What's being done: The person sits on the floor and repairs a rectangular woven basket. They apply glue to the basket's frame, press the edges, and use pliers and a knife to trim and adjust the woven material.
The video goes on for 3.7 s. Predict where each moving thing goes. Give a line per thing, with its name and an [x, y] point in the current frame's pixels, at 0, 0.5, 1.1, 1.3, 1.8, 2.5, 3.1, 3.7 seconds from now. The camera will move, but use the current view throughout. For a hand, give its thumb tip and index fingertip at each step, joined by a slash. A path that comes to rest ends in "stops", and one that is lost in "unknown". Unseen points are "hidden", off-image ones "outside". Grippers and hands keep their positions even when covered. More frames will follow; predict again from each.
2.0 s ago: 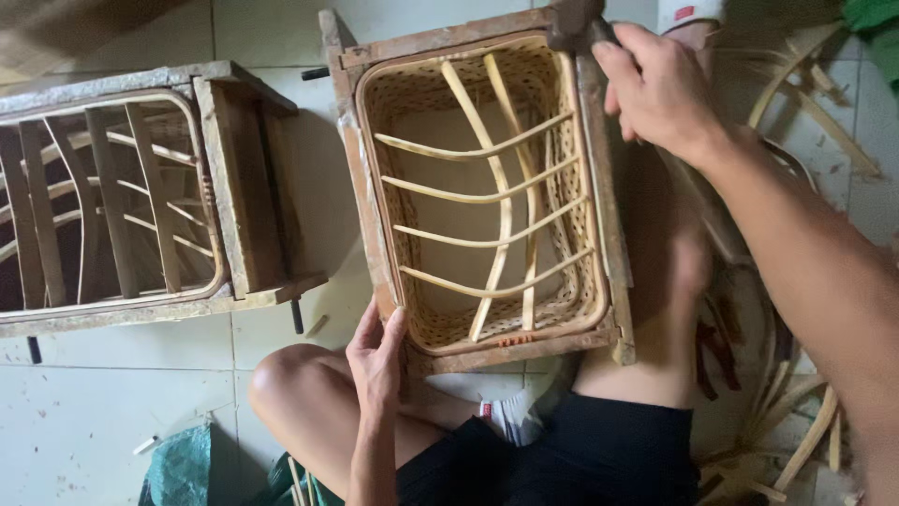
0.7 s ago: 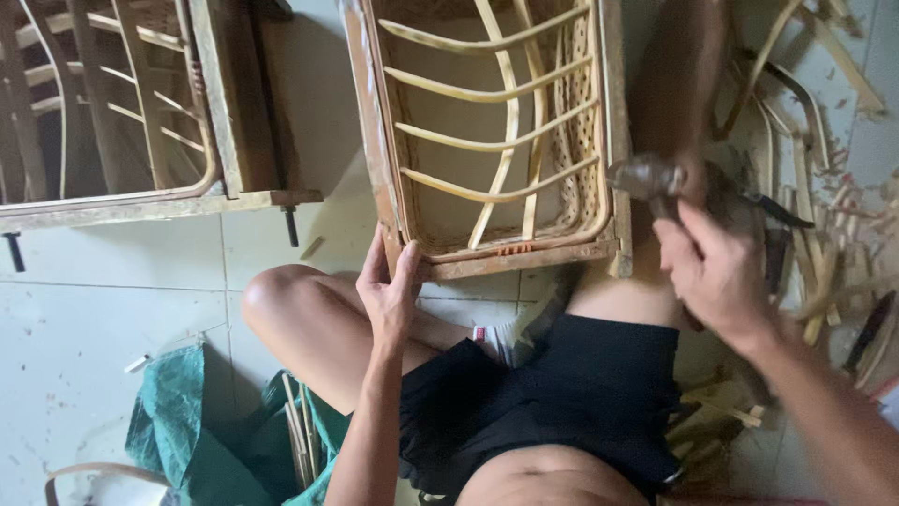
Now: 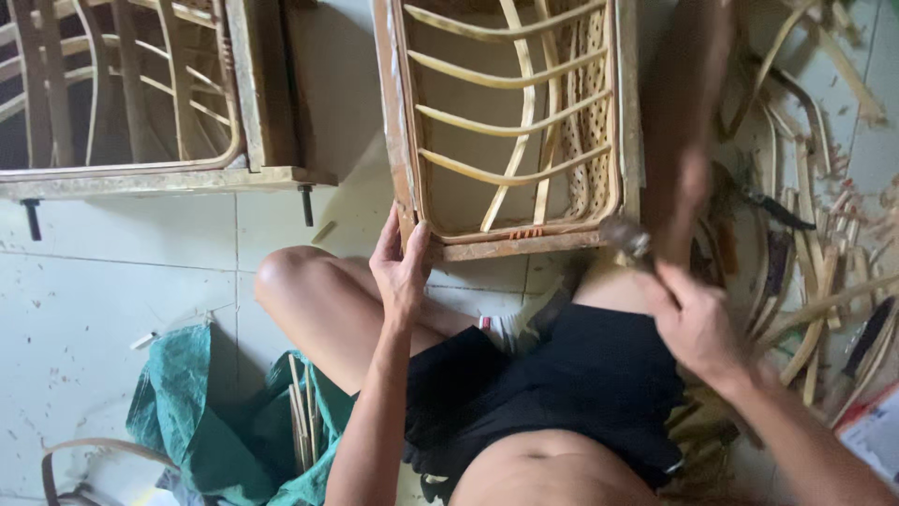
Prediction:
woven basket in wooden frame: [508, 105] [511, 104] [538, 103] [542, 93] [546, 124] [455, 96] [495, 99] [517, 104]
hammer: [674, 302] [688, 78] [480, 2] [458, 49] hidden hidden hidden hidden
orange-handled pruning shears: [737, 211] [737, 211] [737, 211] [737, 211] [737, 211] [737, 211] [737, 211] [772, 218]
left hand: [423, 228]/[401, 200] [425, 231]/[403, 208] [395, 231]/[408, 215] [384, 226]/[406, 209] [228, 381]/[219, 370] [478, 272]/[469, 230] [490, 263]/[477, 227] [420, 242]/[389, 215]
right hand: [653, 278]/[649, 259] [657, 5]/[659, 11] outside outside/[400, 22] [710, 358]/[720, 326] [698, 334]/[704, 323] [718, 309]/[722, 293] [760, 224]/[814, 179]

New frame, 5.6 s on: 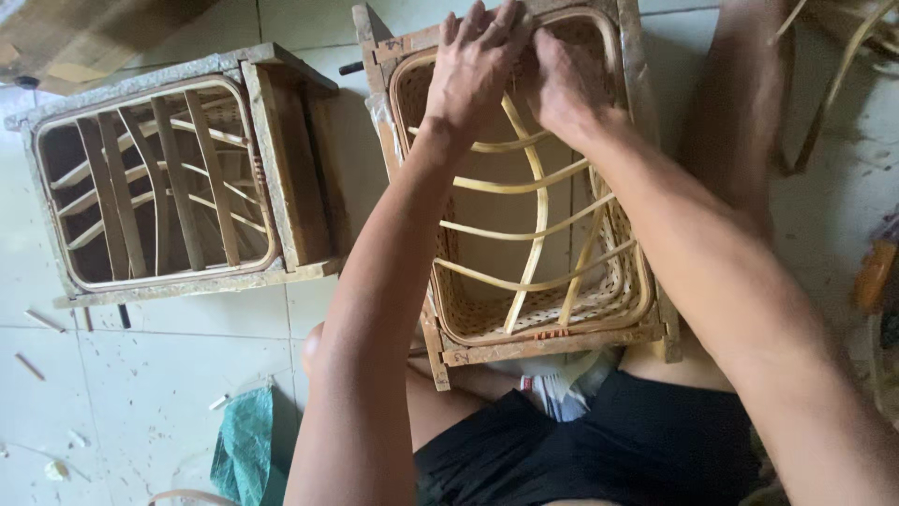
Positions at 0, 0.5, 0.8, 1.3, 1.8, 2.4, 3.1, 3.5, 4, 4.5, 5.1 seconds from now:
woven basket in wooden frame: [520, 190] [545, 202] [545, 202] [545, 202] [517, 190] [455, 194] [448, 179] [467, 180] [524, 234] stops
glue bottle with red tip: hidden hidden hidden hidden hidden hidden hidden hidden hidden outside [693, 438]
right hand: outside/[495, 20] [625, 95]/[606, 84] [593, 256]/[593, 236] [701, 306]/[721, 268] [659, 303]/[672, 273] outside outside outside outside outside outside

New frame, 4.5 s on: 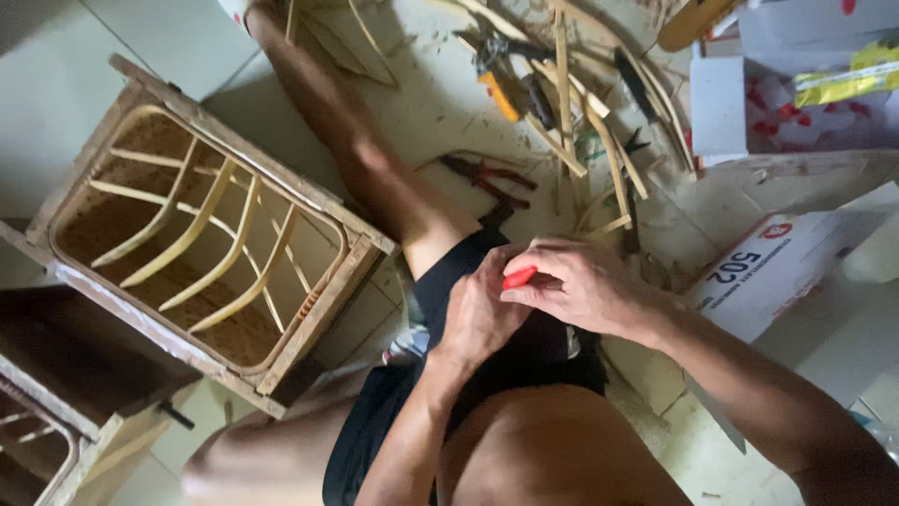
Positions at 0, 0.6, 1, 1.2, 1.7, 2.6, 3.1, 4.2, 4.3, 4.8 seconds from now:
glue bottle with red tip: [514, 284] [446, 254] [319, 273] [298, 271] [285, 245] [243, 307] [226, 266] [242, 256] [252, 264] [264, 328]
large brass-handled scissors: [629, 232] [629, 232] [629, 259] [621, 253] [625, 255] [248, 262] [266, 202] [433, 134] [488, 128] [588, 175]
left hand: [527, 289]/[517, 252] [487, 242]/[463, 243] [282, 264]/[306, 236] [263, 268]/[284, 243] [293, 241]/[278, 217] [260, 286]/[221, 279] [240, 241]/[195, 225] [244, 239]/[238, 220] [241, 257]/[251, 237] [226, 324]/[253, 299]
right hand: [513, 296]/[513, 275] [779, 124]/[813, 105] [615, 291]/[626, 278] [631, 311]/[628, 276] [635, 272]/[663, 256] [362, 267]/[333, 187] [351, 231]/[341, 139] [468, 159]/[491, 119] [514, 157]/[534, 130] [599, 196]/[616, 183]

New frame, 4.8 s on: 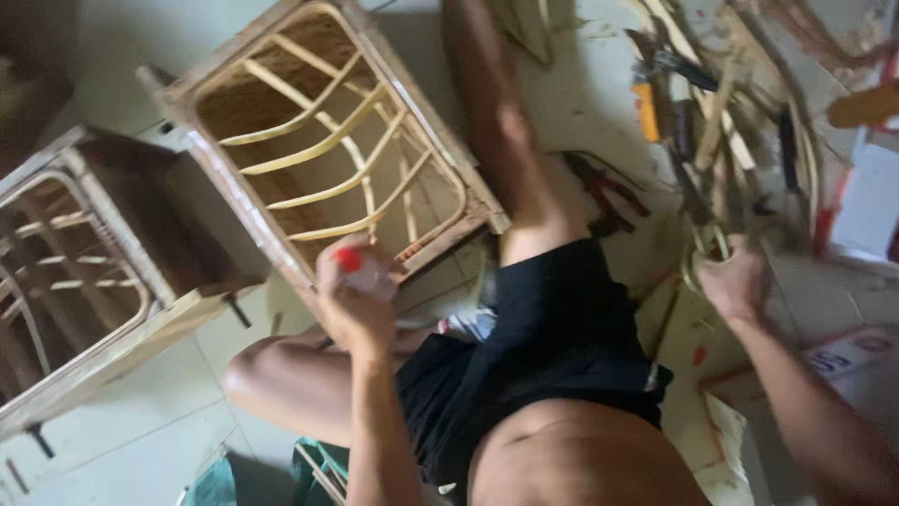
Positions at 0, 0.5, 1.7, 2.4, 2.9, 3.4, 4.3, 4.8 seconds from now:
glue bottle with red tip: [362, 273] [360, 306] [428, 297] stops
large brass-handled scissors: [705, 232] [689, 286] [687, 311] stops
dark-bladed knife: [789, 162] [789, 162] hidden [447, 268] [446, 273] [449, 271] [489, 272] [451, 275]
left hand: [332, 257]/[359, 241] [333, 303]/[339, 276] [410, 284]/[426, 275] [417, 277]/[429, 272] [417, 284]/[428, 274] stops
right hand: [697, 253]/[719, 247] [696, 306]/[708, 299] [712, 192]/[711, 172] [449, 284]/[451, 256] [444, 283]/[459, 261] [444, 284]/[475, 264] [473, 276]/[495, 275] [444, 287]/[482, 271]

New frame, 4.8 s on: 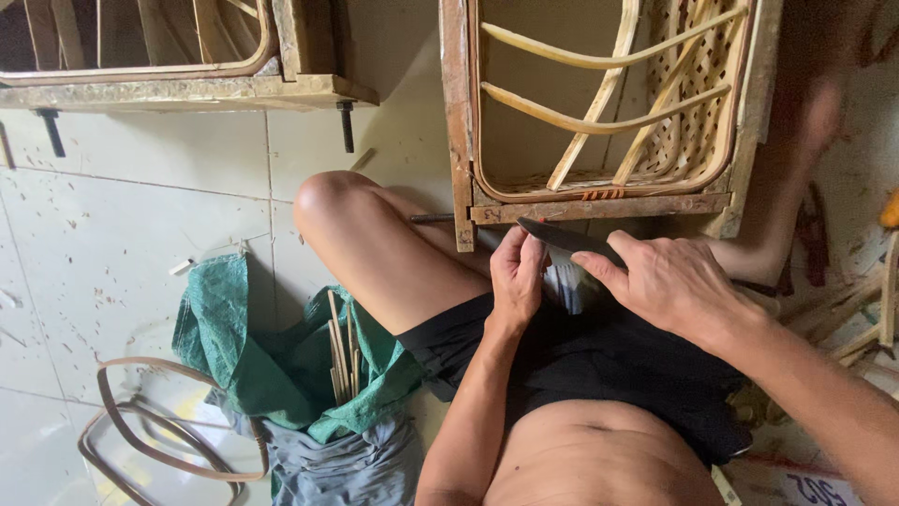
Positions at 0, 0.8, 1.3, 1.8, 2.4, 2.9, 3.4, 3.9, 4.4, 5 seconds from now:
white 502 cardboard box: [801, 486] [801, 486] [801, 486] [801, 486] [801, 486] [801, 486] outside outside outside outside
glue bottle with red tip: [531, 250] [526, 259] [533, 257] [513, 268] [546, 262] [648, 275] [691, 353] [702, 352] [688, 309] [663, 288]
dark-bladed knife: [583, 245] [560, 239] [574, 243] [856, 338] [887, 377] stops
left hand: [536, 234]/[550, 230] [526, 233]/[541, 233] [523, 231]/[540, 234] [505, 252]/[519, 247] [585, 244]/[562, 245] [699, 262]/[673, 260] [742, 353]/[713, 340] [751, 350]/[726, 348] [741, 314]/[720, 307] [715, 308]/[693, 282]
right hand: [584, 262]/[629, 268] [558, 254]/[605, 265] [588, 264]/[587, 252] [877, 331]/[830, 330] outside outside [736, 487]/[732, 487] [700, 469]/[699, 465] outside [829, 401]/[798, 353]

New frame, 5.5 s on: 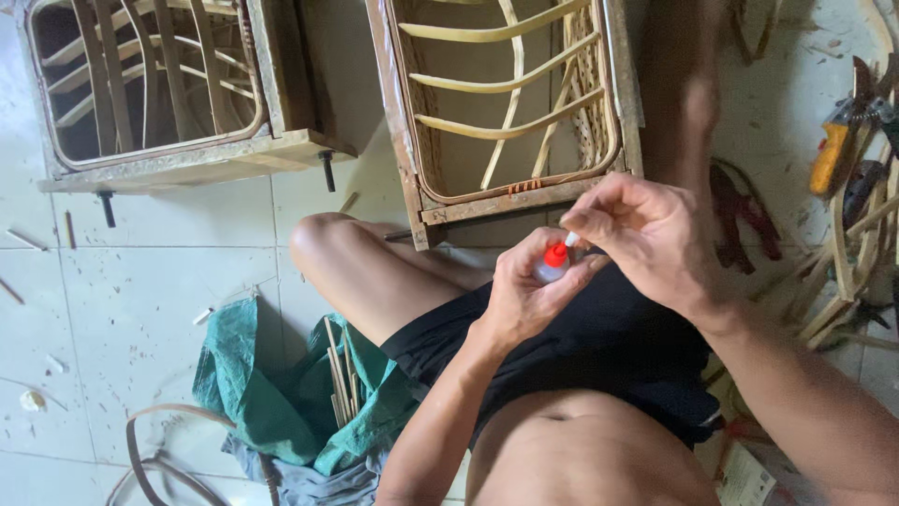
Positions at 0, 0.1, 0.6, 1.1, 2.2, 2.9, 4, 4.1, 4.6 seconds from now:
glue bottle with red tip: [552, 266] [552, 264] [547, 254] [544, 239] [547, 265] [539, 209] [544, 247] [561, 251] [570, 198]
thin white glue nozzle: [572, 239] [572, 236] [556, 230] [553, 217] [477, 220] [501, 148] [512, 197] [528, 193] hidden
small green-handled scissors: [853, 328] [853, 328] [853, 328] [853, 328] [853, 328] hidden outside outside outside
left hand: [592, 266]/[581, 244] [593, 264]/[579, 249] [582, 250]/[571, 230] [572, 238]/[553, 205] [506, 229]/[532, 212] [507, 163]/[513, 102] [529, 220]/[517, 157] [542, 224]/[534, 159] [572, 169]/[564, 110]
right hand: [578, 220]/[574, 216] [571, 215]/[573, 212] [549, 217]/[565, 208] [558, 225]/[563, 201] [521, 286]/[530, 243] outside outside outside outside

